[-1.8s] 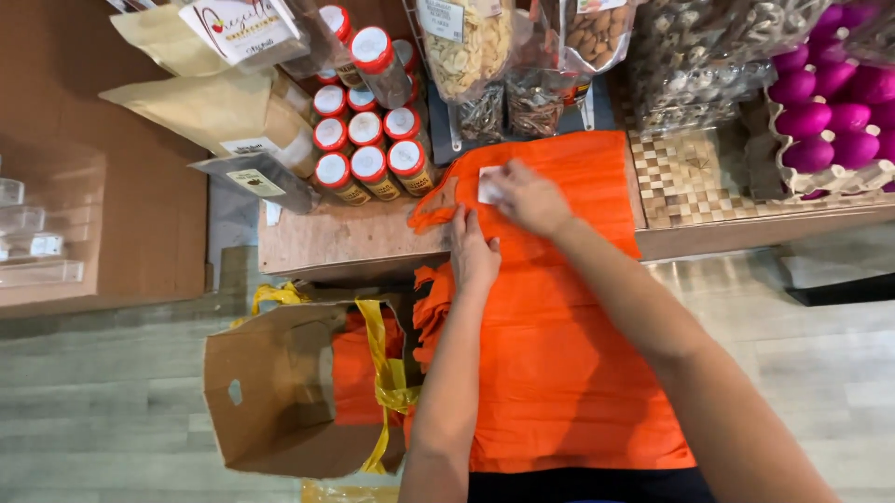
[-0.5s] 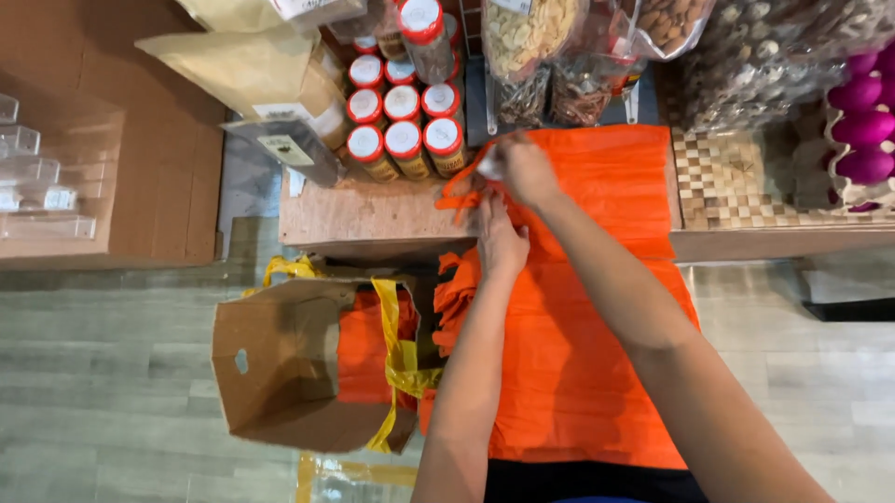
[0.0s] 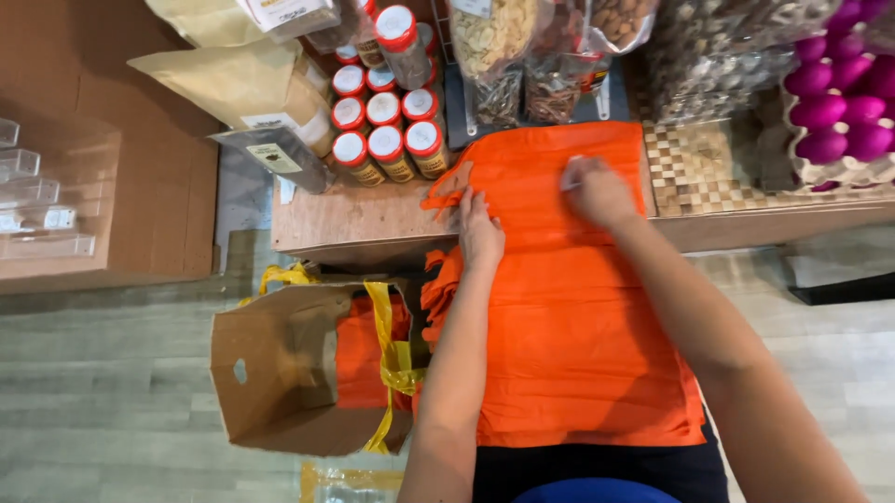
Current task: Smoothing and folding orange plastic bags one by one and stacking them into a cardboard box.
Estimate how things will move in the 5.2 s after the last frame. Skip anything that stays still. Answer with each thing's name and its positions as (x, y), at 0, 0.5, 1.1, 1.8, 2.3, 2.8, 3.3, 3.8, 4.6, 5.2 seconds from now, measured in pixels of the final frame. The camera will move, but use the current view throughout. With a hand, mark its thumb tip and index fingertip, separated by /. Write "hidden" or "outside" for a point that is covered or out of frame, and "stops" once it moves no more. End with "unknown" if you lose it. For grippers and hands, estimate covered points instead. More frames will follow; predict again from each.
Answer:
white tissue: (573, 172) (609, 181) (608, 153) (509, 168) (510, 168) (597, 152) (627, 177) (557, 180) (446, 205) (373, 221)
orange bag: (548, 186) (550, 184) (552, 175) (561, 164) (556, 169) (545, 170) (547, 173) (538, 177) (544, 174) (546, 176)
left hand: (494, 221)/(484, 195) (503, 159)/(487, 118) (510, 124)/(506, 106) (463, 236)/(452, 194) (516, 234)/(511, 200) (527, 232)/(510, 197) (521, 237)/(509, 201) (551, 185)/(551, 180) (553, 206)/(557, 194) (377, 232)/(381, 230)
right hand: (572, 190)/(571, 180) (610, 198)/(613, 187) (611, 177)/(614, 165) (517, 185)/(517, 167) (520, 180)/(517, 167) (591, 161)/(583, 152) (645, 181)/(648, 172) (588, 167)/(581, 151) (571, 188)/(570, 181) (573, 191)/(567, 182)

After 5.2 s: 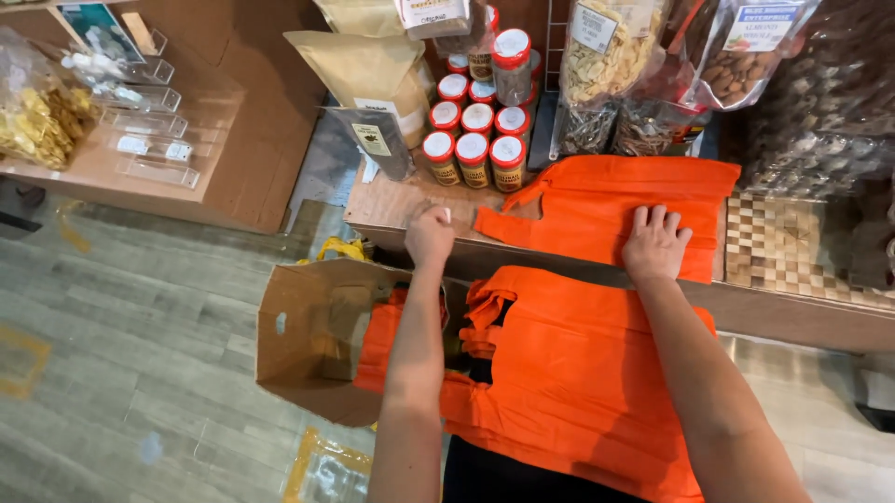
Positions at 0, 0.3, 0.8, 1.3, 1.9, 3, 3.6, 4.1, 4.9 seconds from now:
white tissue: (445, 215) (461, 214) (587, 187) (529, 200) (466, 219) (522, 277) (722, 311) (569, 302) (490, 282)
orange bag: (587, 380) (587, 380) (587, 380) (587, 380) (587, 380) (603, 372) (603, 382) (592, 402) (586, 373)
left hand: (445, 226)/(449, 225) (477, 229)/(468, 224) (582, 214)/(589, 204) (518, 202)/(521, 200) (455, 230)/(461, 227) (537, 338)/(524, 296) (551, 329)/(518, 287) (574, 313)/(573, 309) (489, 284)/(494, 282)
right hand: (646, 234)/(641, 224) (644, 233)/(640, 221) (646, 233)/(642, 219) (645, 231)/(643, 215) (644, 230)/(641, 212) (532, 283)/(538, 279) (729, 308)/(754, 301) (580, 341)/(573, 309) (631, 337)/(641, 306)

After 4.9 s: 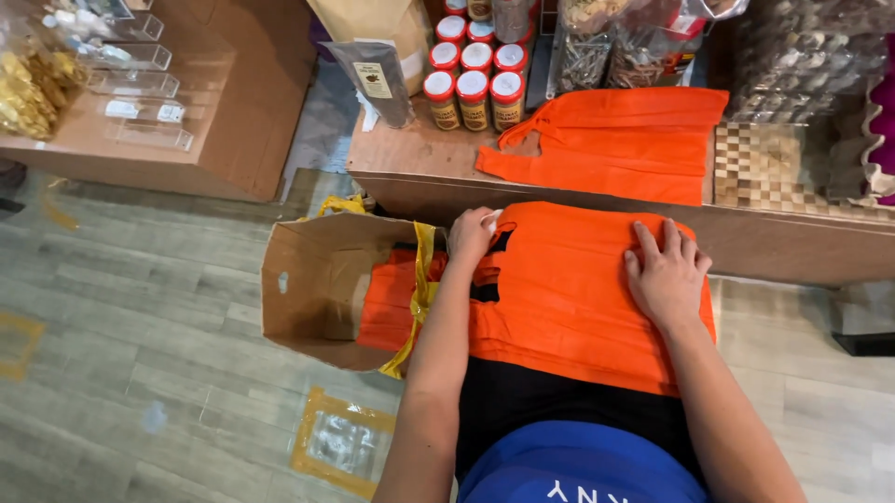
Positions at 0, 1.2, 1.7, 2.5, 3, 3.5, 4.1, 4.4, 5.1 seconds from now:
white tissue: (492, 219) (558, 231) (568, 228) (621, 255) (661, 276) (630, 267) (685, 338) (647, 372) (480, 304)
orange bag: (587, 293) (599, 291) (597, 293) (606, 294) (596, 290) (617, 293) (594, 283) (589, 282) (590, 289)
left hand: (492, 221)/(496, 219) (541, 225)/(542, 220) (538, 259)/(528, 221) (490, 224)/(511, 199) (546, 261)/(544, 226) (629, 269)/(622, 251) (668, 338)/(681, 338) (634, 365)/(646, 365) (484, 310)/(474, 304)
right hand: (629, 255)/(638, 226) (594, 237)/(599, 212) (571, 236)/(568, 231) (481, 272)/(479, 273) (666, 283)/(669, 266) (666, 291)/(653, 248) (649, 245)/(642, 231) (630, 254)/(628, 244) (629, 256)/(627, 247)

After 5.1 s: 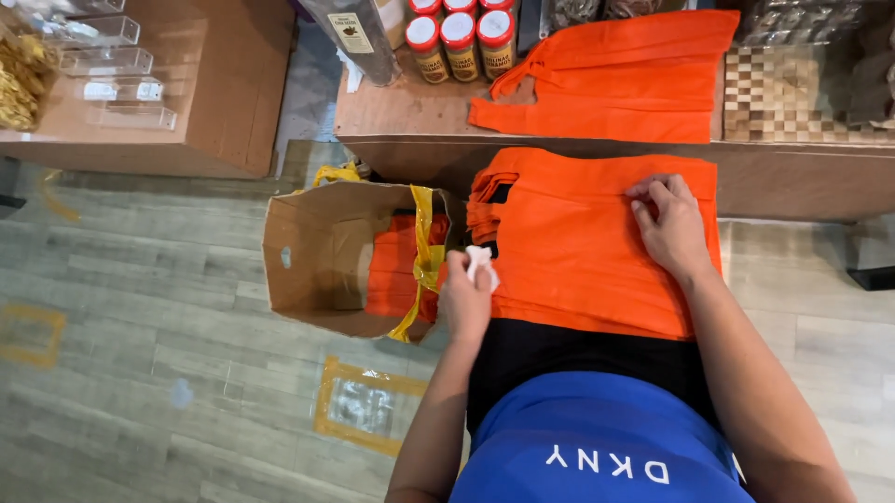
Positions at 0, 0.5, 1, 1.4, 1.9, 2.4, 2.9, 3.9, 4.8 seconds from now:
white tissue: (481, 265) (502, 205) (474, 216) (477, 215) (520, 228) (711, 240) (682, 253) (628, 278) (439, 267)
orange bag: (594, 242) (593, 245) (594, 243) (596, 241) (604, 240) (598, 239) (610, 232) (598, 234) (599, 241)
left hand: (486, 272)/(475, 266) (493, 197)/(488, 193) (486, 234)/(467, 215) (470, 220)/(463, 214) (519, 249)/(505, 215) (516, 250)/(511, 221) (514, 263)/(515, 228) (611, 293)/(631, 279) (424, 277)/(423, 254)
right hand: (634, 205)/(632, 195) (633, 207)/(629, 197) (635, 205)/(630, 196) (574, 214)/(570, 185) (530, 231)/(531, 217) (743, 241)/(755, 238) (541, 281)/(538, 272) (645, 256)/(649, 228) (628, 265)/(629, 239)

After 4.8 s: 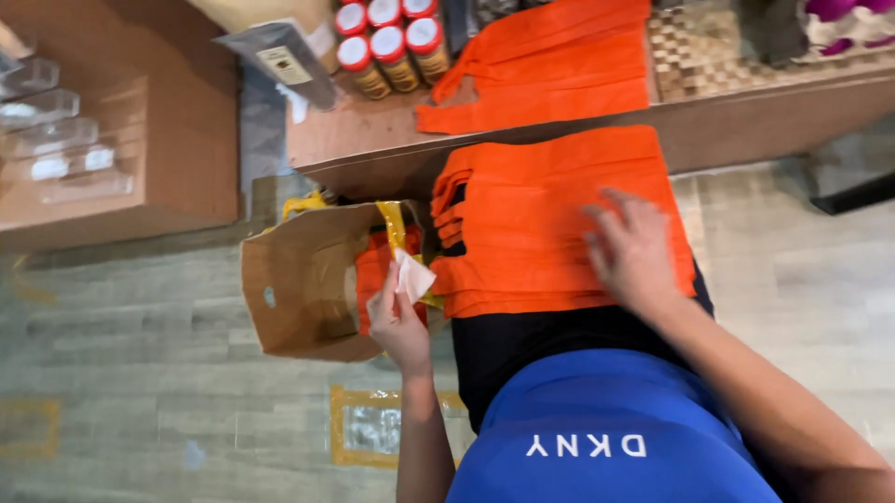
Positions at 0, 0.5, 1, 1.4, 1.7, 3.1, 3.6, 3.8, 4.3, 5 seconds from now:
white tissue: (413, 277) (630, 207) (734, 247) (704, 277) (701, 275) (690, 264) (688, 264) (696, 261) (684, 259) (680, 261)
left hand: (400, 289)/(393, 267) (615, 266)/(620, 242) (637, 282)/(636, 266) (638, 275)/(640, 264) (635, 270)/(638, 263) (638, 266)/(639, 262) (639, 268)/(642, 265) (635, 267)/(636, 266) (634, 264)/(635, 266) (656, 270)/(644, 254)
right hand: (591, 239)/(586, 213) (638, 214)/(627, 171) (750, 251)/(723, 233) (680, 274)/(676, 262) (672, 275)/(670, 268) (663, 262)/(664, 260) (664, 262)/(665, 261) (677, 254)/(666, 250) (668, 267)/(668, 253) (659, 258)/(660, 253)

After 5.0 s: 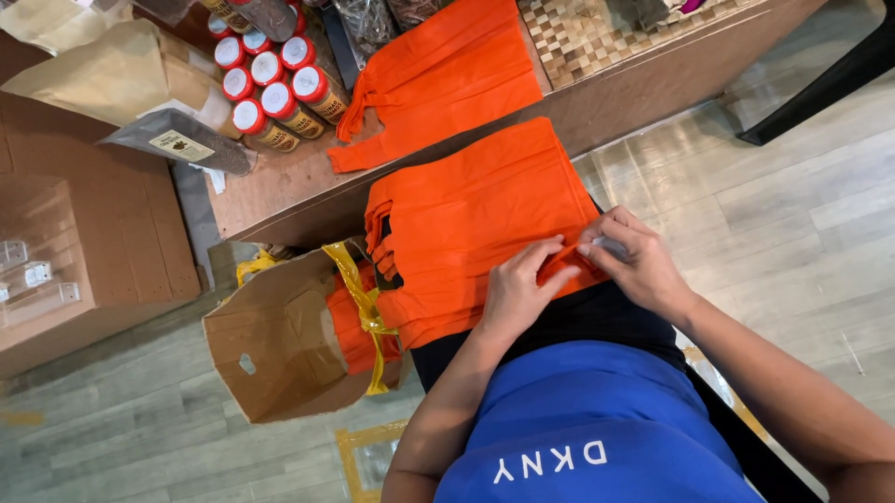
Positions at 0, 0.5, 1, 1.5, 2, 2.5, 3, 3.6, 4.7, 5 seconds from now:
white tissue: (598, 247) (577, 216) (547, 99) outside (470, 48) (430, 89) (438, 89) (432, 94) hidden hidden
orange bag: (478, 224) (476, 224) (458, 177) (422, 81) (432, 80) (437, 93) (439, 92) (434, 95) (441, 85) (441, 84)
left hand: (575, 264)/(561, 251) (548, 245)/(546, 234) (359, 246)/(357, 238) (296, 72)/(292, 61) (448, 137)/(429, 103) (460, 161)/(426, 102) (463, 153)/(427, 104) (471, 149)/(426, 101) (436, 122)/(439, 109) (354, 145)/(353, 141)
right hand: (579, 249)/(579, 244) (560, 235)/(547, 223) (531, 126)/(527, 121) outside outside (440, 105)/(425, 74) (452, 99)/(445, 89) (445, 107)/(440, 90) (449, 112)/(437, 89) (453, 113)/(439, 88)

